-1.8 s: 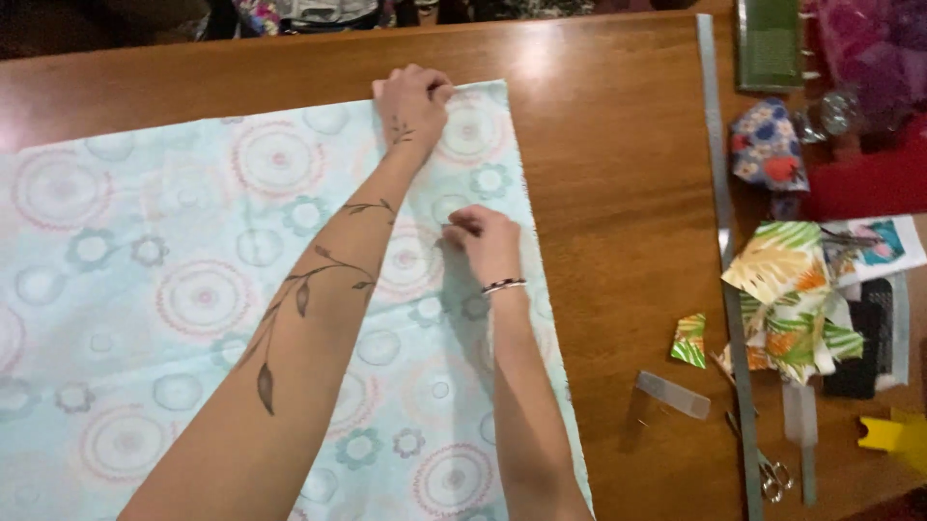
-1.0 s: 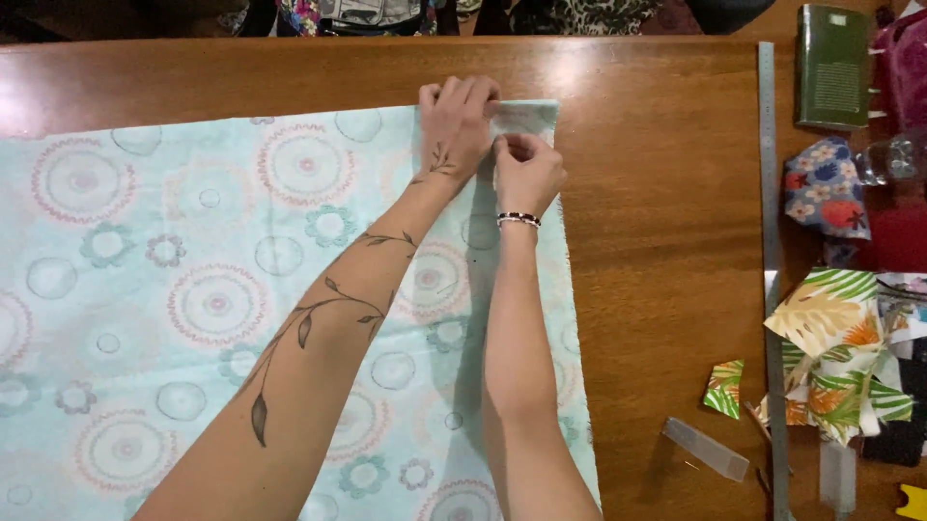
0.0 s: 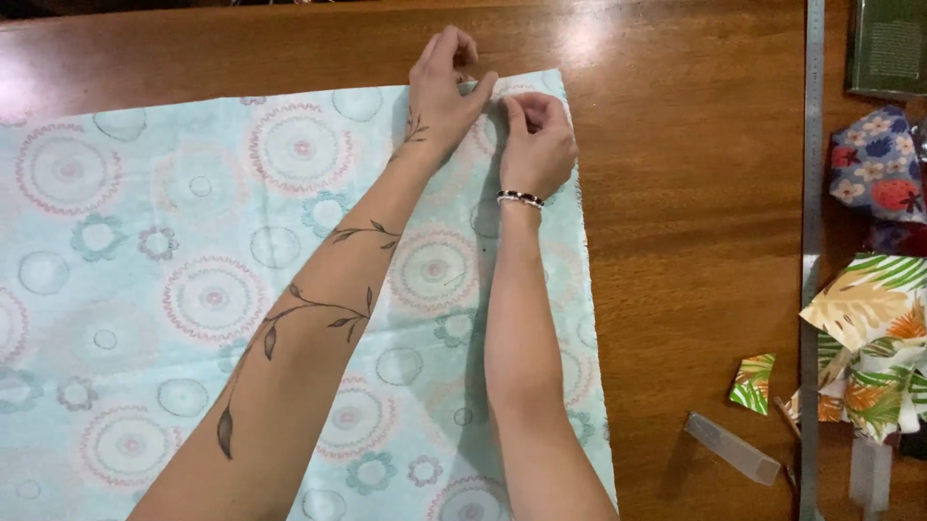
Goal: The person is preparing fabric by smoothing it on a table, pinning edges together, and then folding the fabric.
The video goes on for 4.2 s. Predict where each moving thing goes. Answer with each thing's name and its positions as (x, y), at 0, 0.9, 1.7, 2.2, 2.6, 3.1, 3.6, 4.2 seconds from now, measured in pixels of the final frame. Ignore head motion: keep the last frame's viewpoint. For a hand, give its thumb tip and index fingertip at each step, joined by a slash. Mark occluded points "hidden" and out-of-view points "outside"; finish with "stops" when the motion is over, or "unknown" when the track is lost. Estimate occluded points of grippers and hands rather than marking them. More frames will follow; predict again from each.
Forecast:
pale mint fabric with circle pattern: (304, 333) (291, 331) (332, 311) (319, 322) (282, 342) (276, 353) stops
left hand: (491, 72)/(472, 66) (515, 80)/(496, 72) (567, 55)/(555, 58) (499, 254)/(493, 238) (486, 266)/(491, 256) (464, 247)/(496, 231) (372, 311)/(390, 300) (496, 393)/(503, 356)
right hand: (510, 99)/(516, 104) (508, 284)/(507, 276) (499, 262)/(503, 261) (502, 267)/(502, 264) (495, 259)/(507, 264) (497, 319)/(505, 316) (549, 343)/(560, 338) (507, 393)/(513, 391)

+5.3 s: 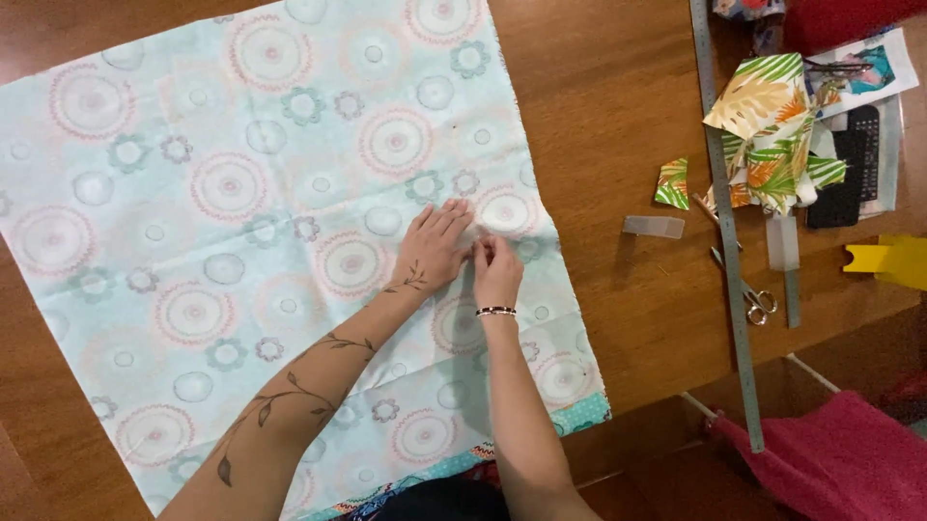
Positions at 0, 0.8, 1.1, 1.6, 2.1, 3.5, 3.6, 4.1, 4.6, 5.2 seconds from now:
pale mint fabric with circle pattern: (287, 243) (290, 242) (295, 241) (306, 286) (306, 286) (306, 286) (306, 286) (314, 329) (296, 348) (296, 346)
left hand: (471, 251)/(470, 216) (467, 249)/(468, 232) (468, 250)/(469, 241) (471, 258)/(472, 218) (418, 386)/(401, 353) (321, 510)/(284, 504) (292, 515)/(260, 506) (253, 499)/outside (342, 488)/(294, 503) (353, 485)/(307, 502)
right hand: (476, 242)/(479, 245) (482, 241)/(480, 245) (477, 236)/(480, 239) (621, 274)/(642, 268) (611, 274)/(616, 274) (349, 465)/(347, 462) (347, 466)/(346, 463) (333, 477)/(334, 471) (360, 451)/(359, 449) (359, 453)/(358, 447)

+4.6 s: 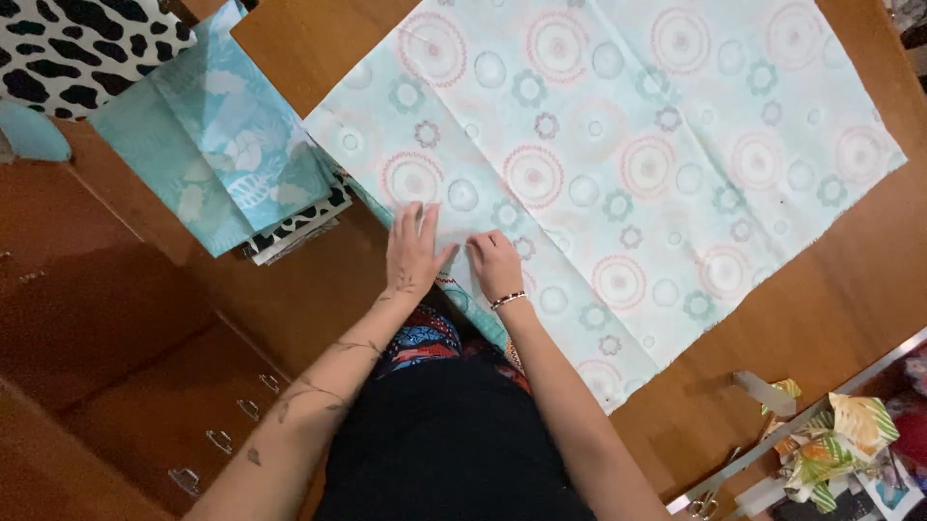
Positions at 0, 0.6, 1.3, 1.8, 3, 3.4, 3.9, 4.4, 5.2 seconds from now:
pale mint fabric with circle pattern: (608, 156) (602, 154) (597, 155) (602, 160) (596, 191) (596, 191) (596, 191) (596, 191) (586, 194)
left hand: (453, 243)/(435, 206) (461, 252)/(434, 218) (459, 253)/(445, 230) (465, 255)/(456, 234) (469, 274)/(477, 242) (468, 278)/(477, 245) (544, 319)/(532, 270) (560, 319)/(531, 279) (561, 317)/(544, 280)
right hand: (469, 244)/(470, 242) (466, 244)/(469, 241) (468, 238)/(471, 240) (465, 238)/(468, 239) (726, 427)/(730, 430) (723, 410)/(725, 416) (568, 303)/(570, 301) (559, 284)/(563, 279) (554, 277)/(558, 274)

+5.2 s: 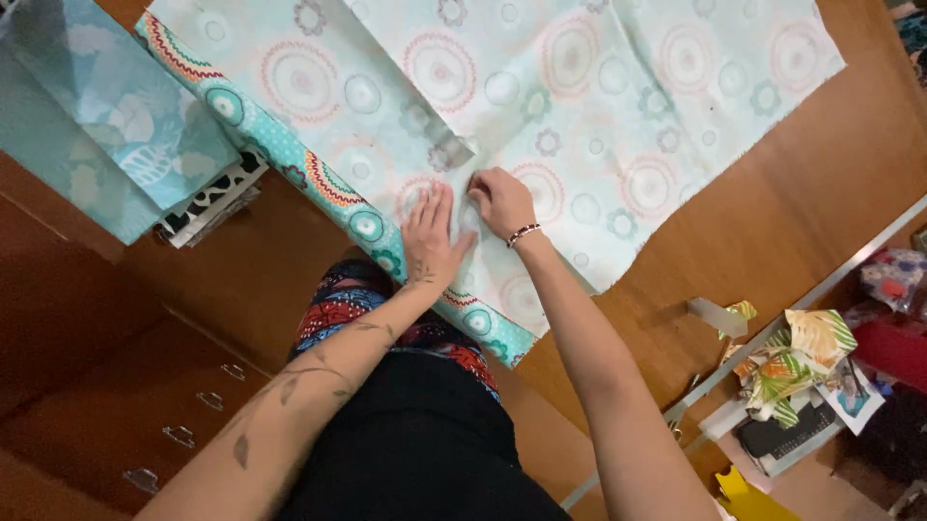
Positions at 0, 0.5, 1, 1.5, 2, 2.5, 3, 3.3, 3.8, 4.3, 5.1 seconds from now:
pale mint fabric with circle pattern: (500, 94) (502, 99) (503, 60) (503, 60) (503, 60) (503, 60) (503, 60) (503, 60) (519, 41) (529, 40) (545, 39)
left hand: (474, 234)/(451, 190) (475, 239)/(464, 199) (471, 251)/(478, 211) (524, 244)/(558, 214) (531, 195)/(542, 194) (526, 203)/(573, 191) (534, 223)/(574, 216) (526, 234)/(583, 224) (531, 228)/(574, 224) (529, 232)/(560, 228) (539, 231)/(557, 225)
right hand: (470, 194)/(474, 191) (470, 196)/(475, 193) (505, 219)/(520, 226) (661, 343)/(672, 352) (660, 331)/(664, 335) (561, 287)/(564, 290) (544, 247)/(544, 250) (535, 239)/(537, 246) (539, 239)/(540, 244) (536, 237)/(539, 238) (555, 234)/(544, 260)

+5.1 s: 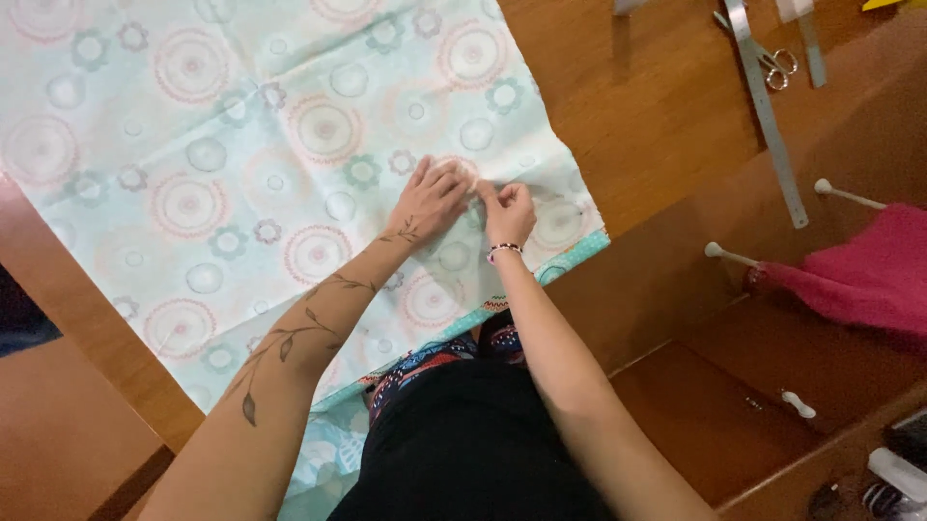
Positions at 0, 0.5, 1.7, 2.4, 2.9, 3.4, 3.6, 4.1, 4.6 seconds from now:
pale mint fabric with circle pattern: (290, 174) (289, 176) (319, 189) stops
left hand: (471, 203)/(470, 183) (481, 228)/(488, 183) (564, 215)/(550, 169) (525, 213)/(520, 180) (498, 244)/(488, 220) (464, 268)/(451, 249) (496, 250)/(467, 225) (530, 255)/(477, 213) (507, 292)/(468, 266)
right hand: (479, 186)/(501, 203) (581, 219)/(596, 212) (617, 169)/(614, 158) (609, 160)/(614, 158) (669, 17)/(666, 19) (675, 40)/(686, 39) (697, 86)/(708, 92) (730, 131)/(738, 130) (689, 127)/(696, 126)

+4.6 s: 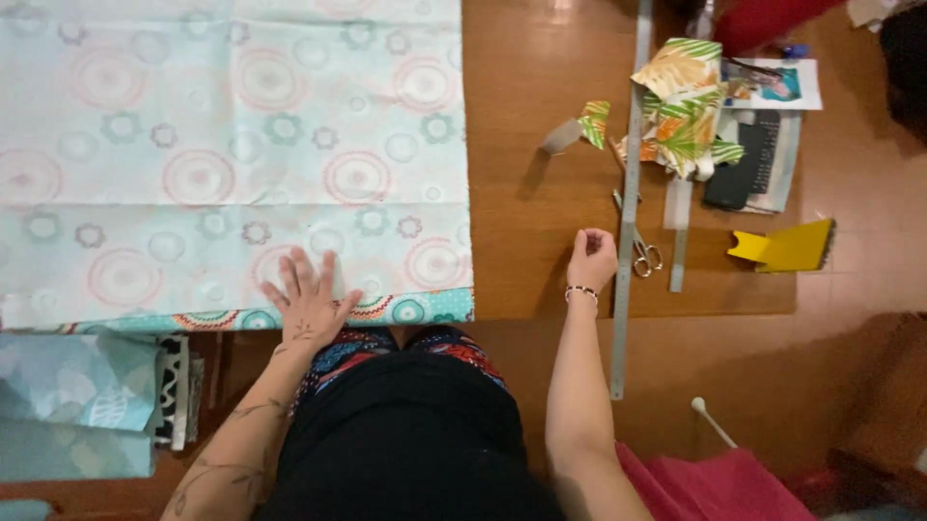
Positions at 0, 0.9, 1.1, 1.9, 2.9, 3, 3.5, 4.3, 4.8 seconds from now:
light blue leaf-print fabric: (75, 405) (75, 405) (75, 405) (75, 405) outside outside (11, 420) outside outside
zebra-print fabric: hidden hidden hidden hidden hidden hidden (125, 352) (112, 373) (84, 408)
left hand: (358, 294)/(331, 251) (374, 277)/(351, 239) (375, 274)/(352, 236) (285, 292)/(280, 290) (125, 386)/(118, 385) (96, 375)/(104, 381) (115, 378)/(123, 382) (112, 382)/(107, 388) (78, 411)/(79, 417)
right hand: (582, 232)/(587, 233) (648, 249)/(651, 241) (643, 244)/(646, 238) (387, 249)/(386, 244) (152, 351)/(194, 324) (155, 347)/(189, 324) (160, 396)/(169, 396) (142, 408)/(149, 400) (137, 380)/(165, 355)

